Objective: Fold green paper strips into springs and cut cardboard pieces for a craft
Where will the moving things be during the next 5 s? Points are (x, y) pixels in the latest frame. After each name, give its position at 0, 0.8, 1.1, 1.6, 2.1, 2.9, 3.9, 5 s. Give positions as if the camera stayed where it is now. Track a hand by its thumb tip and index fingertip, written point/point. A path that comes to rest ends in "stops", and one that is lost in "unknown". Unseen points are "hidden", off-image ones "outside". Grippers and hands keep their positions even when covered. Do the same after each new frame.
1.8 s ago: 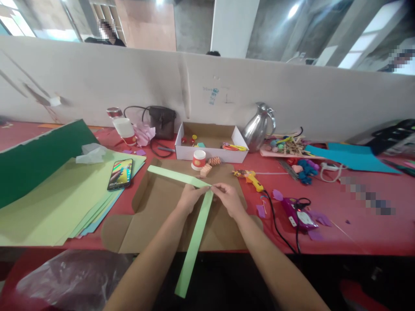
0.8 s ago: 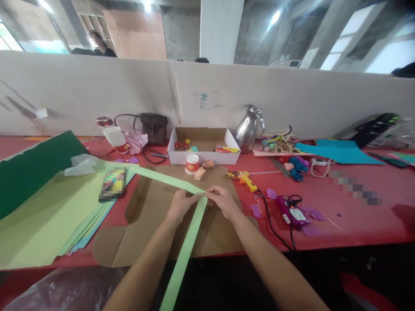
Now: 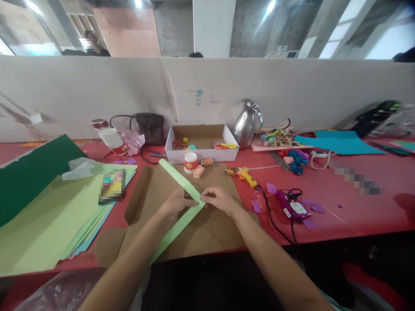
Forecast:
joined light green paper strips: (200, 201) (205, 187) (202, 190) (202, 190) (200, 192) (202, 192) (207, 188) (200, 191)
left hand: (200, 205)/(201, 196) (205, 191)/(207, 193) (203, 190)/(202, 191) (202, 188)/(199, 189) (200, 187)/(200, 191) (203, 190)/(201, 190) (176, 222)/(197, 195) (200, 191)/(200, 187)
right hand: (199, 198)/(201, 201) (206, 187)/(209, 189) (204, 188)/(206, 188) (203, 189)/(204, 188) (207, 186)/(202, 189) (204, 189)/(203, 188) unknown

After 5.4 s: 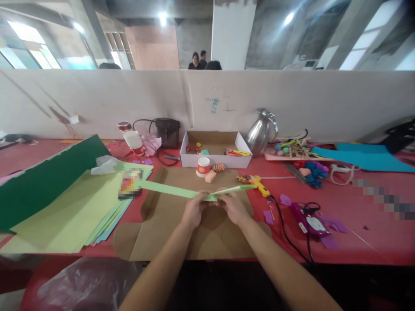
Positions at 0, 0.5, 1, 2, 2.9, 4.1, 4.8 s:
joined light green paper strips: (209, 196) (211, 196) (212, 195) (214, 197) (221, 186) (212, 194) (210, 194)
left hand: (208, 194)/(210, 194) (209, 194)/(205, 187) (209, 195)/(207, 190) (213, 195)/(208, 187) (216, 196)/(219, 192) (210, 194)/(210, 194) (210, 191)/(209, 193)
right hand: (215, 195)/(216, 194) (214, 196)/(214, 192) (214, 196)/(213, 191) (216, 194)/(216, 198) (222, 187)/(224, 188) (214, 194)/(215, 196) (214, 194)/(210, 193)

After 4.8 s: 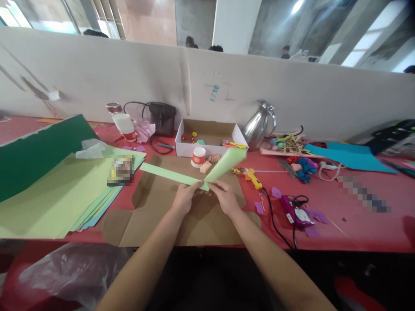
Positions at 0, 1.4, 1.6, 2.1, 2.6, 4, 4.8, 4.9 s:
right hand: (208, 185)/(205, 183) (210, 181)/(209, 184) (209, 183)/(208, 186) (206, 186)/(209, 188) (210, 185)/(212, 188) (211, 182)/(210, 184) stops

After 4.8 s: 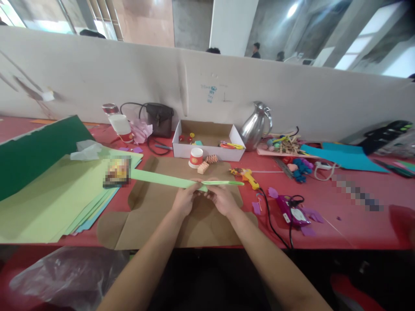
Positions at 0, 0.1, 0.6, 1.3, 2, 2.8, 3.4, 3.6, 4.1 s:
left hand: (202, 184)/(202, 182) (201, 185)/(202, 182) (200, 183)/(202, 183) (204, 185)/(202, 181) (204, 184)/(200, 177) (209, 190)/(207, 190) (210, 192)/(210, 193) stops

